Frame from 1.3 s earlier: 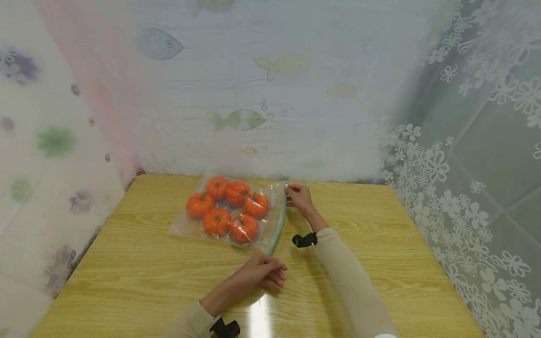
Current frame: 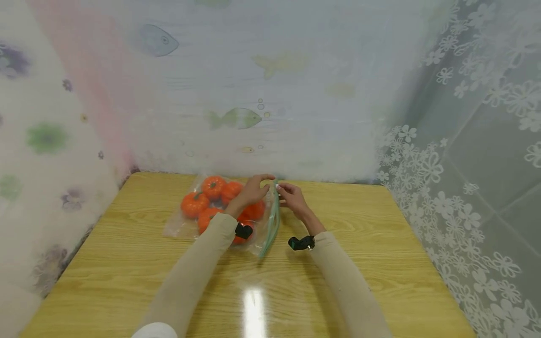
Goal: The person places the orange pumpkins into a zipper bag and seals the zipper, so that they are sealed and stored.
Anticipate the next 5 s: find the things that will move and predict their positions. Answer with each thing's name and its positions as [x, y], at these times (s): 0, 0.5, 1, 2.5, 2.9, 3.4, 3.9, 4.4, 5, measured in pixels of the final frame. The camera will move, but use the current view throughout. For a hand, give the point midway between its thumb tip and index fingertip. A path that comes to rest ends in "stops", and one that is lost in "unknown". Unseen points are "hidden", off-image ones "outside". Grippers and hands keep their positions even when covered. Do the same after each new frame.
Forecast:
clear zipper bag of orange pumpkins: [226, 212] [225, 213] [224, 213] [218, 215] [215, 212] [214, 213] [213, 213] [215, 215] [218, 215]
left hand: [271, 182] [268, 186] [267, 188] [257, 183] [253, 178] [252, 177] [248, 177] stops
right hand: [273, 187] [271, 189] [269, 191] [268, 228] [266, 235] [261, 246] [265, 246] [271, 243] [275, 239]

